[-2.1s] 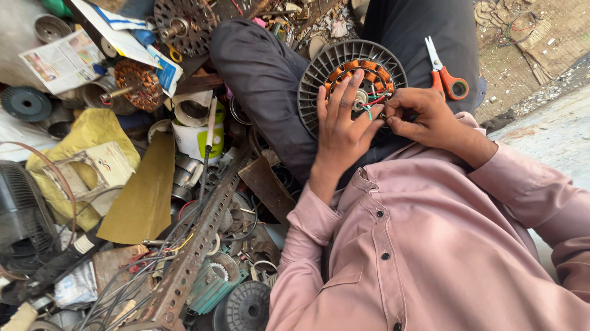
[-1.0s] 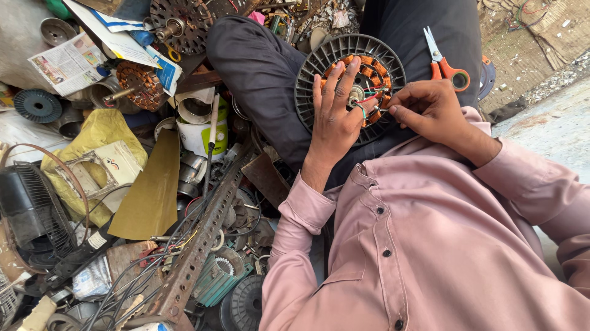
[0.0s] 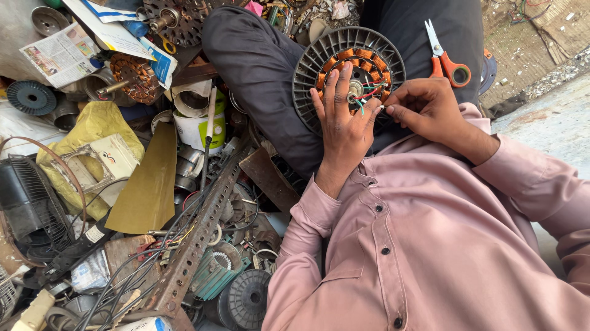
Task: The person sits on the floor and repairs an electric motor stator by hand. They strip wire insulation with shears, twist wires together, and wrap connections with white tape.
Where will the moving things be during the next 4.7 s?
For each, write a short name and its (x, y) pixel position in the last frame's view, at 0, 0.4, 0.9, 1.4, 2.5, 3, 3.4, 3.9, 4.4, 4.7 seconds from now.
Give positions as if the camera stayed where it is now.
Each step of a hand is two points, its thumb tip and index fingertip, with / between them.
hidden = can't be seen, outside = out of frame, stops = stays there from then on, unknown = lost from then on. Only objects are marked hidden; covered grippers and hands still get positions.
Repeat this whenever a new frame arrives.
short white insulating sleeve: (382, 108) (382, 105) (377, 104) (372, 102) (372, 109) (369, 108) (361, 109) (362, 108) (375, 100) hidden
left hand: (378, 107)/(378, 104) (374, 107)/(372, 101) (364, 97)/(346, 77) (365, 92)/(354, 78) (365, 97)/(350, 84) (362, 98)/(349, 82) (358, 103)/(350, 101) (356, 108)/(356, 105) (374, 106)/(367, 99) (374, 100)/(367, 94)
right hand: (389, 109)/(390, 108) (387, 116)/(389, 101) (377, 107)/(384, 98) (373, 112)/(382, 103) (376, 115)/(381, 103) (371, 114)/(374, 102) (364, 116)/(365, 105) (370, 116)/(373, 103) (389, 91)/(385, 79) (389, 86)/(383, 74)

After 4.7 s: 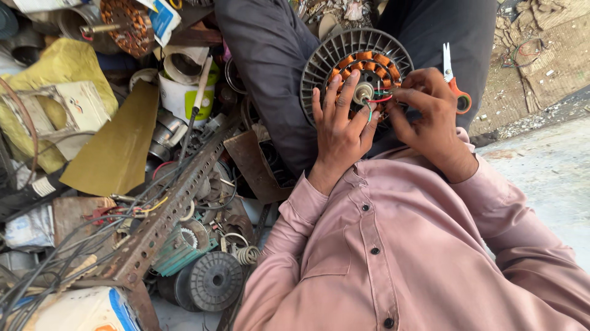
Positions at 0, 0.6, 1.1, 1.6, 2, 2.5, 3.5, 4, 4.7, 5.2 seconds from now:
copper-wound motor stator: (365, 86) (367, 86) (369, 84) (369, 85) (368, 87) (364, 87) (365, 86) (375, 95) stops
left hand: (377, 113)/(371, 106) (378, 116)/(376, 105) (378, 118)/(381, 106) (377, 118)/(384, 106) (378, 118)/(381, 105) (388, 104)/(381, 106) (383, 109)/(377, 107) (334, 119)/(318, 97) (281, 54)/(276, 33) outside
right hand: (394, 104)/(392, 91) (386, 90)/(380, 69) (384, 92)/(386, 75) (394, 87)/(390, 70) (403, 89)/(405, 83) (390, 98)/(397, 95) (404, 94)/(408, 92) (439, 9)/outside outside outside

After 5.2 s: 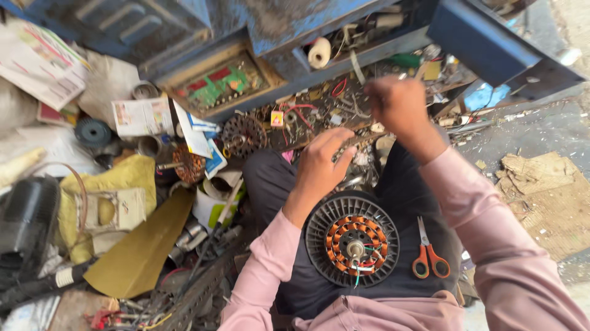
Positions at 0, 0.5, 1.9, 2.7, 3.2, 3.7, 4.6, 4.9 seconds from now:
long white insulating sleeve: (357, 67) (361, 75) hidden hidden hidden hidden (345, 70) (345, 57)
left hand: (352, 148)/(349, 134) (341, 87)/(346, 82) (315, 67)/(325, 68) (334, 71)/(346, 78) (324, 60)/(327, 61) (326, 67)/(322, 50) (339, 68)/(334, 64) (332, 57)/(330, 59)
right hand: (372, 92)/(368, 88) (374, 138)/(374, 134) outside unknown

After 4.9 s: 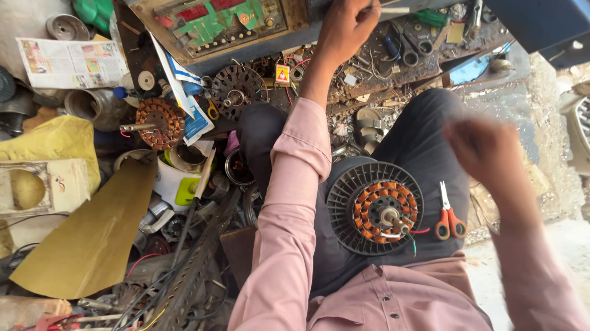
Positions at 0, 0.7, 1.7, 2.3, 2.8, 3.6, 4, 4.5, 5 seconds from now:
copper-wound motor stator: (385, 211) (385, 211) (385, 211) (385, 211) (385, 211) (385, 211) (385, 211) (389, 198) (387, 197)
orange-handled scissors: (447, 211) (452, 208) (383, 28) (385, 24) (430, 54) (445, 221) (451, 246) stops
long white insulating sleeve: (393, 10) outside (374, 1) hidden hidden hidden hidden hidden hidden
short white insulating sleeve: hidden hidden hidden hidden (372, 30) (386, 240) (419, 258) (448, 208) (439, 208)
left hand: (379, 9)/(372, 12) (373, 1)/(373, 2) (366, 2)/(369, 13) outside/(365, 13) (368, 17)/(378, 25) (378, 240)/(380, 225) (412, 258)/(409, 252) (414, 209)/(413, 204) (409, 211)/(409, 205)
right hand: (448, 131)/(460, 139) (444, 227)/(460, 199) (383, 50)/(375, 51) (397, 35)/(378, 48) (452, 69)/(416, 74) (454, 247)/(456, 240) (415, 261)/(422, 253) (447, 210)/(449, 209) (429, 207)/(434, 208)

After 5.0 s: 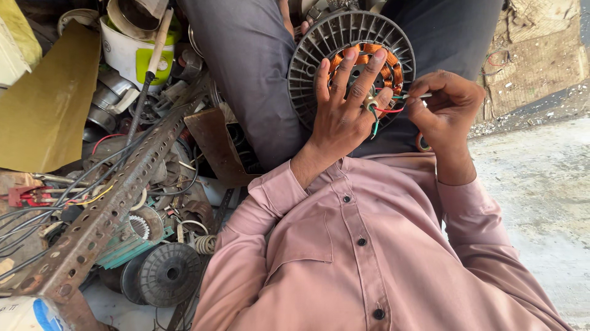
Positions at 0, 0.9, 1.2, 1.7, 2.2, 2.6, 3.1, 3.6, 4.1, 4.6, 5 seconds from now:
short white insulating sleeve: (421, 97) (421, 97) (420, 94) (418, 97) (413, 99) (409, 101) (410, 96) (412, 97) (397, 99) (398, 103) hidden
left hand: (385, 98)/(386, 90) (386, 99)/(387, 95) (389, 100)/(388, 95) (384, 101)/(388, 95) (387, 105)/(385, 96) (387, 104)/(385, 91) (379, 103)/(375, 109) (381, 105)/(388, 81) (380, 104)/(388, 82) (380, 134)/(370, 134) (379, 120)/(375, 116)
right hand: (411, 95)/(416, 96) (413, 97)/(417, 97) (411, 96)/(415, 95) (412, 99)/(413, 96) (403, 107)/(402, 101) (395, 106)/(400, 100) (396, 97)/(403, 93) (398, 98)/(406, 95) (410, 105)/(413, 91) (406, 112)/(410, 106) (413, 114)/(417, 112)

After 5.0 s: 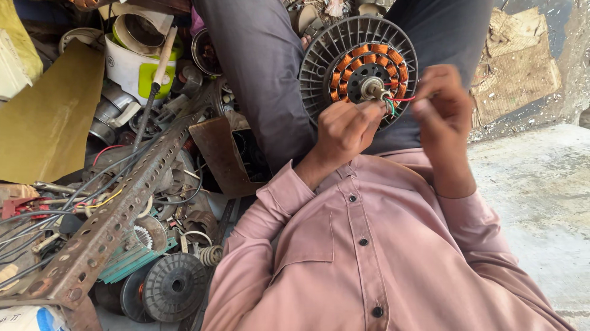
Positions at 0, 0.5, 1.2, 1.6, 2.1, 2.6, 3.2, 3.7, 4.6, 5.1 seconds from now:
copper-wound motor stator: (369, 81) (367, 76) (360, 80) (358, 78) (357, 78) (358, 79) (356, 80) (357, 80) (363, 81) (365, 82)
left hand: (381, 111)/(378, 106) (378, 118)/(379, 114) (370, 110)/(369, 100) (366, 114)/(377, 101) (368, 112)/(378, 98) (370, 112)/(378, 100) (370, 111)/(374, 99) (367, 111)/(375, 101) (375, 113)/(381, 104) (375, 115)/(381, 107)
right hand: (412, 104)/(416, 102) (395, 116)/(401, 108) (387, 105)/(394, 103) (383, 106)/(387, 105) (393, 99)/(397, 100) (395, 92)/(399, 98) (376, 122)/(380, 124) (386, 116)/(392, 103) (394, 113)/(394, 114) (395, 125)/(398, 116)

